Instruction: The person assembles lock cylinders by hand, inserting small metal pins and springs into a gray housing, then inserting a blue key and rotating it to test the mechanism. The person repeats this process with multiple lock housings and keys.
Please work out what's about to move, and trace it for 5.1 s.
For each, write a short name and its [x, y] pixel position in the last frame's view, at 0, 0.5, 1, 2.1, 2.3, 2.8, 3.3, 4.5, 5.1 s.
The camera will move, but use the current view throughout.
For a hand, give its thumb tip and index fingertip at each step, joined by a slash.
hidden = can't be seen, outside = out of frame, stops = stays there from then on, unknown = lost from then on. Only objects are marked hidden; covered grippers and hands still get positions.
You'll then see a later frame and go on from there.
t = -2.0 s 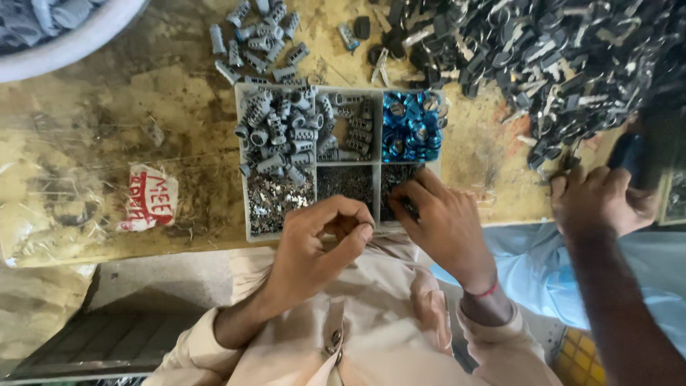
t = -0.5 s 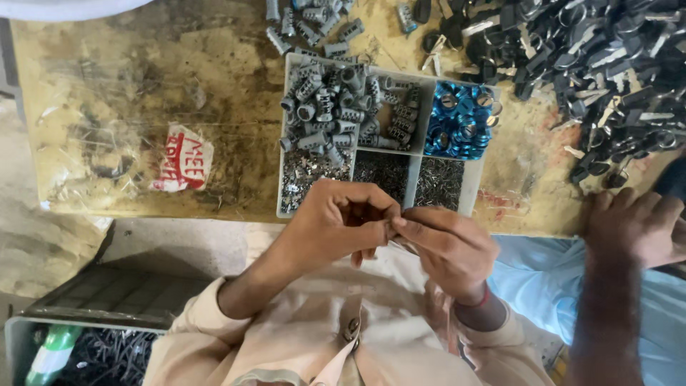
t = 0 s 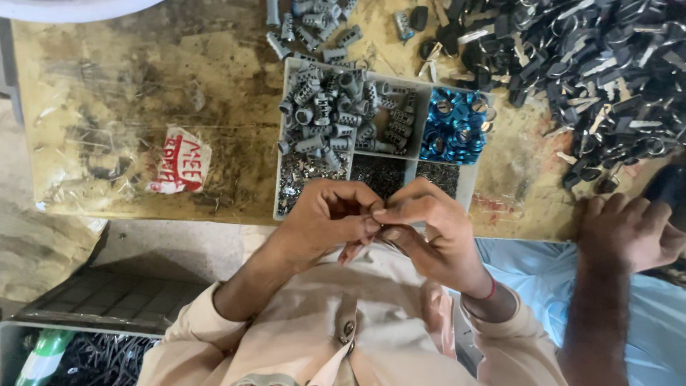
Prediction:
blue metal cap: hidden hidden hidden hidden hidden hidden hidden [481, 164] [405, 221]
left hand: [374, 224]/[380, 222] [365, 226]/[369, 225] [383, 245]/[384, 243] [389, 210]/[379, 211] [385, 209]/[376, 211] [383, 208]/[377, 204] [383, 243]/[391, 231] [377, 240]/[393, 228] [382, 241]/[384, 234]
right hand: [386, 229]/[388, 216] [401, 156]/[396, 134] [381, 115]/[393, 99] [413, 205]/[407, 189] [408, 200]/[407, 186] [413, 208]/[402, 197] [463, 151]/[472, 144] [484, 165]/[482, 165] [417, 228]/[412, 212]

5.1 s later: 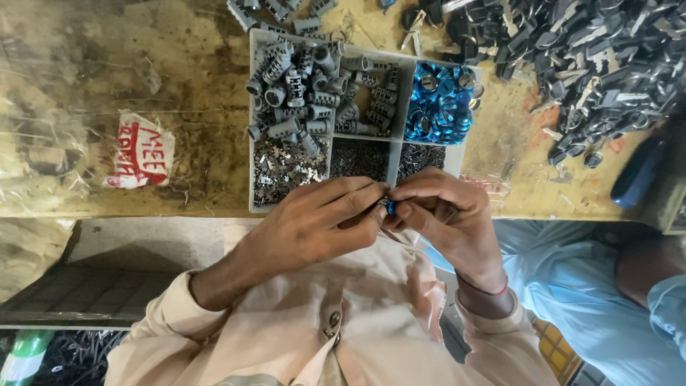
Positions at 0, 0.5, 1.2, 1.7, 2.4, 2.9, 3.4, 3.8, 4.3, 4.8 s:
gray lock cylinder: [382, 204] [381, 201] [380, 198] [378, 205] [502, 118] stops
gray lock cylinder: outside outside outside outside outside outside [373, 186] [364, 191] [370, 201] [366, 200]
blue metal cap: [390, 206] [383, 215] [388, 199] [384, 206] hidden hidden [499, 126] stops
blue metal cap: [386, 3] [386, 3] [386, 3] [386, 3] [386, 3] [382, 94] [379, 186] [374, 192] [380, 205] [376, 202]
left hand: [367, 227]/[368, 221] [378, 224]/[389, 198] [379, 202]/[389, 179] [366, 219]/[385, 195] [285, 210]/[297, 190] [353, 207]/[354, 194] [368, 192]/[372, 151] [364, 196]/[382, 177] [379, 216]/[392, 192] [372, 214]/[389, 179]
right hand: [403, 212]/[398, 196] [383, 212]/[385, 188] [489, 154]/[493, 135] [425, 213]/[413, 173] [450, 157]/[449, 149] [399, 3]/outside [381, 195]/[383, 159] outside outside [378, 51]/[364, 54]

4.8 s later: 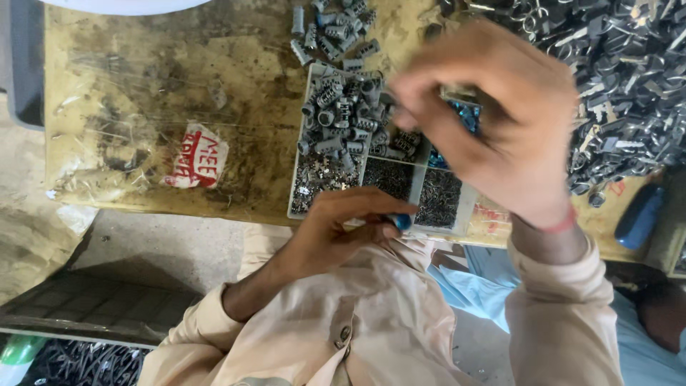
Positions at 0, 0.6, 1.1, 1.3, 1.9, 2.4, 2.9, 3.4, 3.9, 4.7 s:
gray lock cylinder: [392, 220] [402, 224] [406, 217] [407, 217] [412, 215] [411, 221] [413, 215] [405, 228] [408, 224] [415, 217]
blue metal cap: [402, 222] [408, 227] [472, 153] hidden hidden hidden hidden hidden hidden hidden
blue metal cap: hidden hidden hidden hidden hidden hidden hidden hidden [470, 129] [442, 211]
left hand: [394, 235]/[413, 203] [393, 232]/[407, 211] [396, 230]/[406, 206] [406, 229]/[410, 197] [406, 227]/[419, 204] [404, 233]/[414, 209] [402, 226]/[421, 201] [401, 234]/[407, 217] [405, 239]/[406, 234] [395, 240]/[404, 228]
right hand: [419, 94]/[412, 94] [423, 234]/[422, 213] [481, 166]/[481, 145] [482, 166]/[485, 147] [428, 234]/[426, 216] [432, 235]/[424, 216] [418, 230]/[428, 229] [521, 165]/[527, 160] [463, 136]/[478, 121] [449, 217]/[450, 203]

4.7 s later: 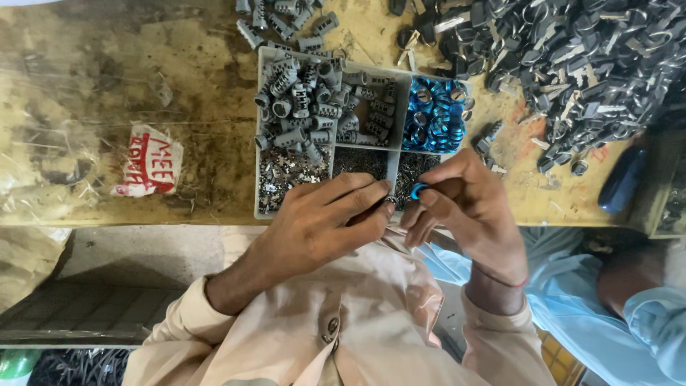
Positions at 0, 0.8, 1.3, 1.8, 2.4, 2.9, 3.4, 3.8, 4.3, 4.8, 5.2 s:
gray lock cylinder: [493, 131] [493, 131] [480, 202] [431, 182] hidden hidden hidden hidden hidden hidden hidden
gray lock cylinder: hidden hidden hidden hidden hidden hidden [390, 94] [387, 195] [389, 210] [386, 212] [383, 213]
blue metal cap: [489, 138] [479, 180] [474, 205] [427, 178] hidden hidden hidden hidden hidden hidden hidden
blue metal cap: [419, 192] [393, 209] [404, 206] [403, 212] hidden hidden hidden hidden hidden hidden hidden
black-headed keys on a ring: [486, 153] [486, 153] [504, 185] [445, 199] [393, 210] hidden hidden hidden hidden hidden hidden
left hand: [371, 228]/[379, 215] [391, 214]/[392, 188] [392, 212]/[402, 189] [391, 217]/[397, 192] [384, 235]/[378, 213] [367, 209]/[364, 206] [362, 193]/[358, 156] [374, 201]/[392, 181] [378, 214]/[389, 194] [367, 221]/[386, 199] [378, 225]/[391, 201]
right hand: [427, 198]/[427, 184] [487, 187]/[490, 171] [496, 191]/[512, 186] [438, 211]/[477, 197] [387, 254]/[394, 198] [360, 19]/[369, 20] [389, 90]/[392, 82] [401, 203]/[401, 184] [417, 221]/[401, 200] [390, 214]/[408, 207] [429, 200]/[430, 182]

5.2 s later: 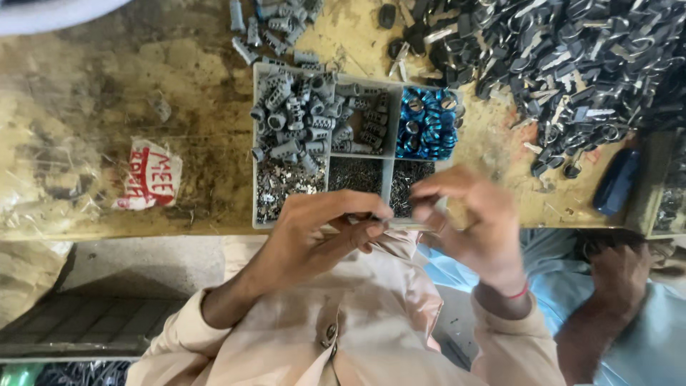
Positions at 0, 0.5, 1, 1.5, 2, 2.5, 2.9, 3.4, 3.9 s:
gray lock cylinder: [379, 221] [384, 238] [387, 222] [391, 207] [376, 215] [383, 228] [373, 215] [363, 209] [362, 207]
blue metal cap: hidden hidden [413, 137] [407, 207] [382, 216] [390, 230] [380, 215] [372, 211] [370, 207]
black-headed keys on a ring: hidden hidden hidden hidden hidden hidden [508, 134] [502, 140] [525, 138]
left hand: [374, 233]/[386, 209] [386, 266]/[398, 224] [383, 237]/[377, 224] [366, 232]/[382, 217] [363, 249]/[370, 230] [385, 234]/[388, 209] [373, 218]/[380, 198] [359, 215]/[372, 197] [362, 215]/[374, 193]
right hand: [425, 207]/[425, 189] [401, 239]/[401, 225] [418, 153]/[423, 137] [416, 201]/[405, 193] [392, 219]/[398, 198] [474, 139]/[478, 132] [511, 129]/[515, 122] [509, 133]/[507, 119] [534, 129]/[533, 115]

